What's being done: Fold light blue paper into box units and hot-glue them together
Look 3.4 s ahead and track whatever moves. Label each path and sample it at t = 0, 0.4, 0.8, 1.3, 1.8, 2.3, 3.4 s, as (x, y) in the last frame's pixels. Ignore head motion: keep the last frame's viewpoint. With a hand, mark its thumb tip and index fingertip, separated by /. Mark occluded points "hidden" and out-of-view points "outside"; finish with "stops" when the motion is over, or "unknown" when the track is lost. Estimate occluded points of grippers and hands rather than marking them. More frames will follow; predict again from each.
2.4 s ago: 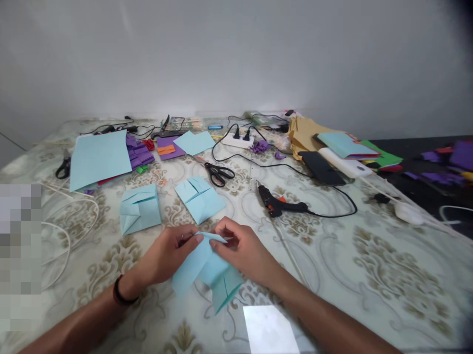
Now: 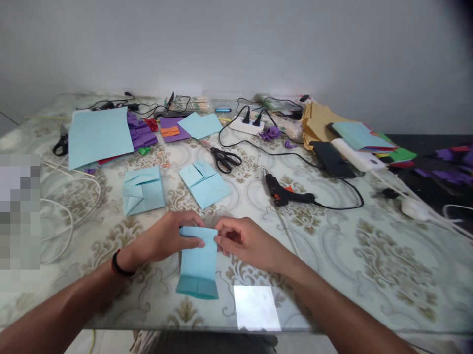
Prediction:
partly folded light blue paper: (198, 261) (191, 237) (197, 254) (198, 254) (199, 255) (197, 259) (198, 247)
left hand: (205, 242)/(204, 232) (199, 221)/(190, 222) (204, 238)/(201, 231) (200, 234)/(203, 236) (205, 238)/(199, 241) (205, 238)/(196, 246) (205, 229)/(205, 233)
right hand: (208, 239)/(215, 243) (212, 235)/(222, 242) (209, 232)/(211, 232) (213, 232)/(213, 233) (208, 233)/(209, 235) (206, 234)/(212, 243) (209, 228)/(221, 235)

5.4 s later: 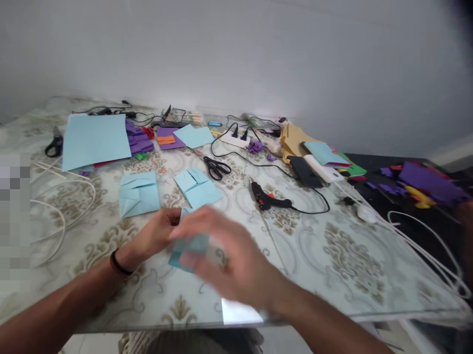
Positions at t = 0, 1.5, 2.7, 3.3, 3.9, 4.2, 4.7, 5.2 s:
partly folded light blue paper: (188, 246) (205, 248) (209, 254) (199, 225) (201, 219) (198, 215) (198, 212) (200, 219)
left hand: (198, 227)/(190, 233) (203, 233)/(197, 239) (198, 227)/(191, 244) (193, 215)/(184, 216) (189, 211)/(194, 208) (194, 222)/(194, 213) (186, 208)/(184, 209) (186, 212)/(186, 210)
right hand: (185, 251)/(180, 230) (206, 224)/(214, 226) (201, 234)/(207, 234) (222, 206)/(211, 209) (212, 212)/(213, 214) (215, 213)/(211, 204) (224, 210)/(212, 196) (218, 222)/(211, 213)

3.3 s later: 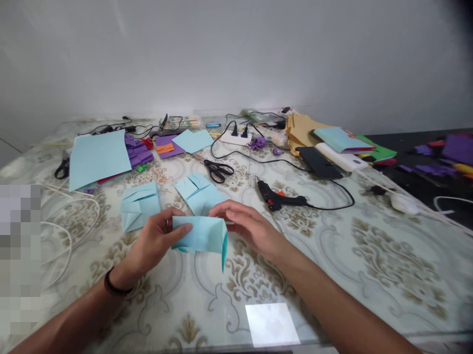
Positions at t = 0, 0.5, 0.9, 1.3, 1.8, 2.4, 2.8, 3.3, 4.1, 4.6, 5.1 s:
partly folded light blue paper: (200, 236) (201, 230) (199, 225) (198, 221) (201, 229) (204, 237) (203, 239) (204, 241) (202, 237) (206, 237) (207, 237)
left hand: (193, 225)/(185, 226) (187, 222)/(194, 218) (196, 233)/(196, 222) (185, 218)/(184, 219) (187, 222)/(187, 219) (192, 228)/(194, 222) (190, 227)/(193, 226) (196, 234)/(196, 231) (190, 232)/(185, 220) (196, 238)/(197, 230) (197, 241)/(196, 232)
right hand: (222, 213)/(211, 217) (213, 221)/(215, 222) (215, 222)/(212, 211) (224, 218)/(211, 203) (221, 231)/(213, 221) (216, 223)/(216, 224) (216, 234)/(209, 233) (212, 228)/(217, 229) (217, 232)/(211, 225) (219, 231)/(214, 230) (219, 230)/(215, 221)

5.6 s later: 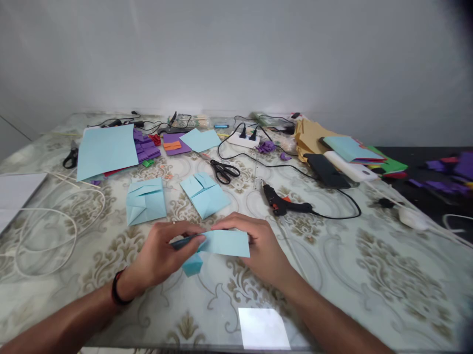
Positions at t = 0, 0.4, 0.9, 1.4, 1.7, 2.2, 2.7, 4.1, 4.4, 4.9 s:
partly folded light blue paper: (211, 245) (209, 251) (209, 257) (205, 238) (209, 241) (209, 251) (212, 252) (205, 247) (206, 239) (204, 235)
left hand: (202, 236)/(205, 236) (205, 240)/(206, 249) (211, 253)/(218, 244) (202, 229)/(201, 231) (205, 230)/(204, 236) (203, 232)/(200, 240) (195, 232)/(201, 221) (210, 253)/(212, 222) (199, 241)/(204, 209) (202, 232)/(195, 235)
right hand: (217, 241)/(211, 231) (214, 244)/(208, 240) (219, 241)/(209, 235) (215, 235)/(226, 194) (205, 240)/(206, 239) (202, 247)/(200, 244) (203, 241)/(205, 242) (218, 250)/(210, 235) (223, 240)/(217, 234) (223, 232)/(219, 238)

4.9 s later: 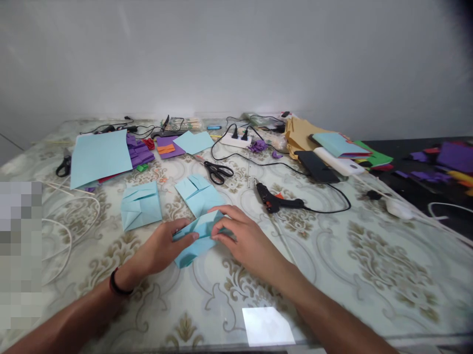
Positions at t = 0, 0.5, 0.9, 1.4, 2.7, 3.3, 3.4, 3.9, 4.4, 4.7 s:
partly folded light blue paper: (200, 236) (197, 231) (200, 227) (200, 226) (199, 233) (202, 246) (203, 246) (207, 236) (201, 235) (202, 238)
left hand: (197, 233)/(191, 236) (192, 224)/(188, 234) (190, 222)/(185, 210) (190, 225)/(185, 211) unknown
right hand: (218, 232)/(214, 238) (215, 229)/(208, 228) (223, 234)/(208, 237) (223, 232)/(208, 235) (201, 242)/(205, 211) (208, 242)/(202, 234) (209, 241)/(201, 232) (216, 226)/(210, 212) (221, 234)/(204, 222) (212, 227)/(208, 214)

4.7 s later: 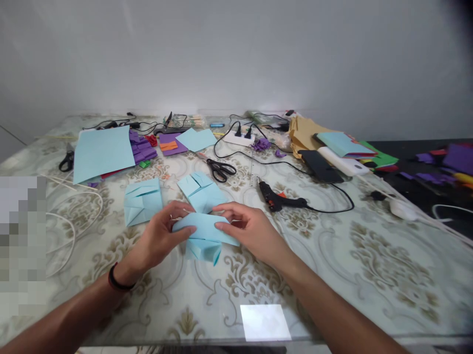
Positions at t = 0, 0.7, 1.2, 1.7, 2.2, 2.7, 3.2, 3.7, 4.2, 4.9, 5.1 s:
partly folded light blue paper: (205, 235) (207, 243) (205, 239) (203, 235) (199, 251) (197, 253) (188, 254) (193, 256) (205, 245) (208, 254) (209, 256)
left hand: (196, 227)/(195, 212) (197, 223)/(184, 241) (196, 223)/(186, 239) (192, 219)/(194, 228) (199, 230)/(200, 238) (202, 237)/(199, 245) (197, 231)/(198, 240) (202, 231)/(201, 233) (199, 226)/(198, 230) (200, 229)/(199, 235) (200, 231)/(198, 240)
right hand: (215, 224)/(211, 211) (212, 225)/(213, 229) (217, 222)/(218, 227) (220, 219)/(223, 223) (209, 229)/(210, 233) (207, 232)/(209, 237) (213, 234)/(213, 236) (205, 232)/(206, 235) (214, 223)/(217, 228) (209, 231)/(208, 235) (208, 234)/(208, 239)

